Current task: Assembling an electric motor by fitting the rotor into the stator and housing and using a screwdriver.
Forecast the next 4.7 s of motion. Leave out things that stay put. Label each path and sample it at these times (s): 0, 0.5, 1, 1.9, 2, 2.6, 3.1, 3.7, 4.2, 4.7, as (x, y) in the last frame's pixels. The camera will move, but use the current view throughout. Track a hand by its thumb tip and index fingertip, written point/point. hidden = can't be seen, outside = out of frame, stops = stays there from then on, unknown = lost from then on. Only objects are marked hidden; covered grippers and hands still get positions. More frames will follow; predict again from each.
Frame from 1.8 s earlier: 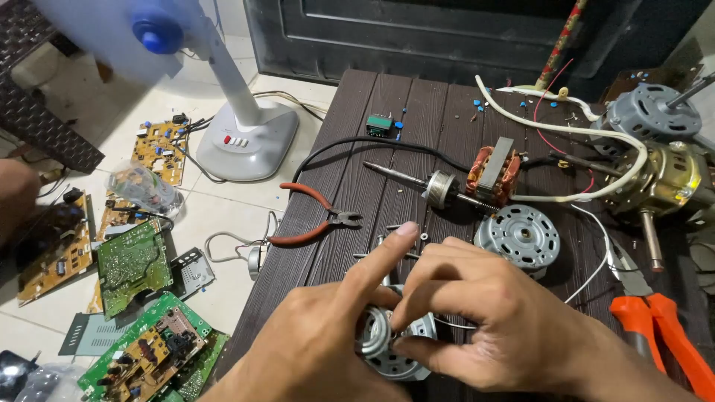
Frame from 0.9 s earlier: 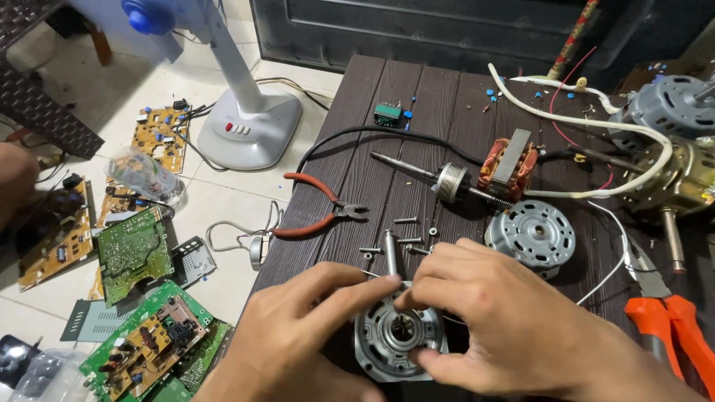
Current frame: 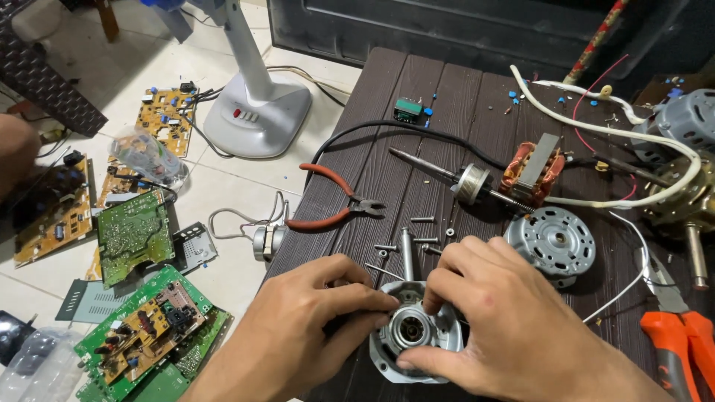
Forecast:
gray motor end cover with metal pin: (414, 333) (415, 332) (416, 331) (415, 339) (409, 329) (407, 314) (406, 317) (401, 319) stops
metal bearing retainer ring: (411, 328) (413, 328) (413, 330) (414, 327) (408, 322) (407, 313) (405, 310) (401, 311) stops
left hand: (388, 316)/(396, 307) (395, 381)/(399, 302) (396, 381)/(387, 270) (397, 332)/(389, 306) (399, 326)/(390, 282) (398, 310)/(397, 272) (395, 307)/(398, 270) (399, 317)/(397, 273) (398, 318)/(393, 280) (389, 313)/(387, 278)
right hand: (401, 367)/(438, 316) (418, 358)/(407, 314) (421, 352)/(402, 317) (429, 342)/(452, 299) (425, 336)/(434, 256) (421, 315)/(411, 279) (421, 317)/(405, 281) (421, 316)/(402, 279) (422, 325)/(410, 286) (425, 324)/(416, 286)

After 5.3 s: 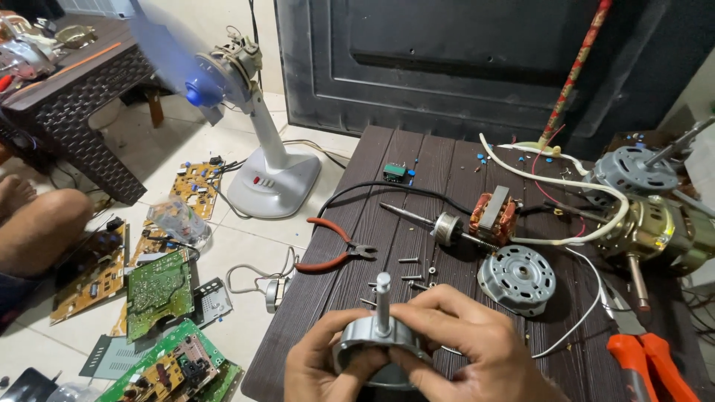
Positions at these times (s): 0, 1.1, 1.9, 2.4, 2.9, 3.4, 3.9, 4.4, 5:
gray motor end cover with metal pin: (381, 346) (375, 349) outside outside outside outside outside outside outside
red-handled screwdriver: hidden hidden (516, 383) (515, 380) outside outside outside outside (474, 395)
left hand: (389, 353)/(376, 320) (384, 349)/(369, 328) outside/(399, 398) outside outside outside outside outside outside
right hand: (398, 355)/(390, 310) (388, 358)/(382, 316) outside/(454, 364) (492, 391)/(501, 370) outside outside outside outside outside/(440, 401)

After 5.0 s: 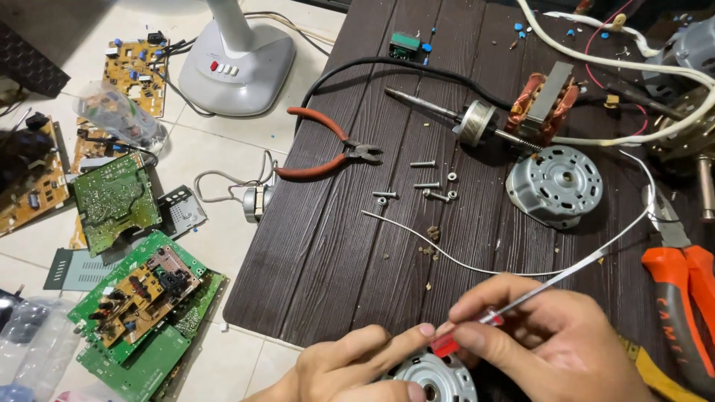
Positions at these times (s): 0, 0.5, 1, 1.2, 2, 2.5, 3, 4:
gray motor end cover with metal pin: (433, 381) (416, 377) (451, 368) (453, 351) (468, 318) (466, 301) (464, 304) (447, 267)
red-handled screwdriver: (497, 314) (498, 339) (500, 361) (523, 342) (550, 309) (652, 288) (574, 239) (585, 351)
left hand: (404, 389)/(408, 383) (382, 390)/(416, 343) outside (388, 353)/(396, 280) (466, 328)/(466, 323) (466, 310)/(464, 303) (468, 307)/(453, 311) (440, 280)/(445, 273)
right hand: (461, 333)/(456, 320) (468, 318)/(438, 316) (458, 385)/(453, 336) (469, 363)/(434, 333) (481, 326)/(461, 310) (669, 276)/(567, 304) (565, 219)/(508, 270) (507, 327)/(532, 326)

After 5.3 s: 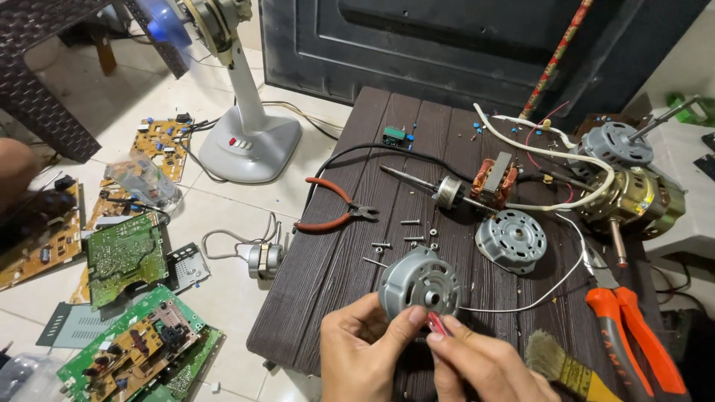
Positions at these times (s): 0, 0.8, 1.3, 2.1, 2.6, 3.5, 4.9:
gray motor end cover with metal pin: (421, 289) (413, 290) (415, 286) (412, 295) (416, 302) (411, 306) (411, 301)
red-handled screwdriver: (441, 329) (486, 343) (515, 316) (488, 341) (523, 331) (505, 352) (496, 310)
left hand: (424, 308)/(420, 315) (415, 310)/(414, 314) (412, 298)/(410, 302) (415, 306)/(417, 298) (433, 318)/(430, 305) (430, 315)/(422, 313) (437, 331)/(428, 294)
right hand: (439, 344)/(436, 327) (435, 316)/(426, 313) (473, 308)/(469, 295) (464, 315)/(446, 309) (475, 319)/(475, 308) (459, 324)/(453, 315) (449, 314)/(440, 290)

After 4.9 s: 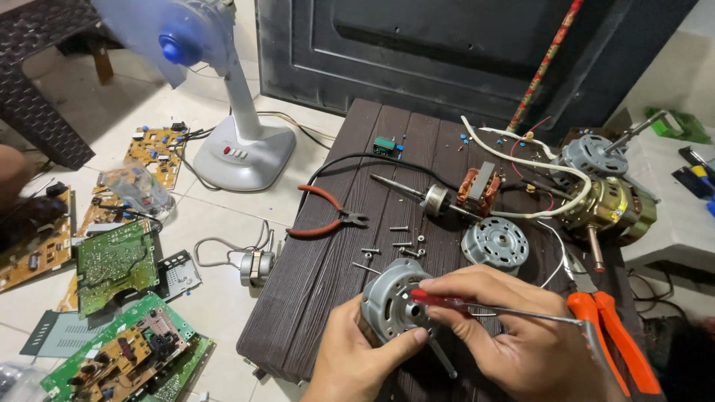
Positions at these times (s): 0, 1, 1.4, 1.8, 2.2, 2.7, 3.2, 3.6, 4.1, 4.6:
gray motor end cover with metal pin: (400, 303) (398, 297) (397, 295) (396, 297) (391, 289) (389, 286) (386, 284) (382, 285) stops
red-handled screwdriver: (478, 307) (478, 281) (469, 330) (481, 329) (476, 334) (468, 337) (444, 356) (441, 345) (451, 338) (434, 344)
left hand: (425, 331)/(417, 297) (425, 330)/(413, 285) (426, 335)/(412, 292) (431, 348)/(413, 304) (419, 335)/(411, 292) (415, 326)/(405, 291) (406, 321)/(397, 294) (407, 322)/(395, 292) (406, 321)/(397, 293) (402, 317)/(395, 293)
right hand: (434, 312)/(426, 289) (437, 291)/(427, 280) (425, 337)/(417, 316) (439, 331)/(430, 311) (432, 332)/(424, 311) (423, 335)/(417, 312) (409, 341)/(398, 318) (405, 329)/(400, 309) (405, 330)/(399, 313) (404, 331)/(393, 307)

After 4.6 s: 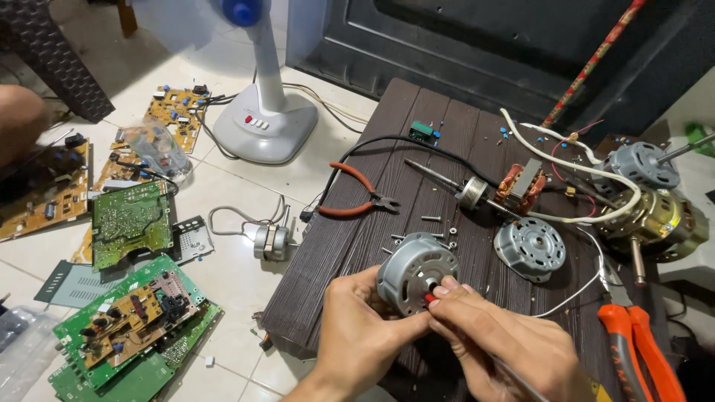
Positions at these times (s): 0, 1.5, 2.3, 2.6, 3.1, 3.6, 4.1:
red-handled screwdriver: (478, 342) (495, 282) (471, 298) (472, 315) (550, 278) (522, 284) (520, 281)
left hand: (441, 310)/(434, 284) (432, 306)/(418, 283) (435, 306)/(418, 297) (435, 301)/(415, 294) (431, 290)/(417, 267) (431, 297)/(412, 263) (436, 308)/(424, 262)
right hand: (444, 325)/(437, 299) (453, 287)/(442, 263) (438, 299)/(428, 275) (434, 307)/(431, 274) (502, 267)/(502, 262) (475, 278)/(469, 263) (475, 278)/(467, 260)

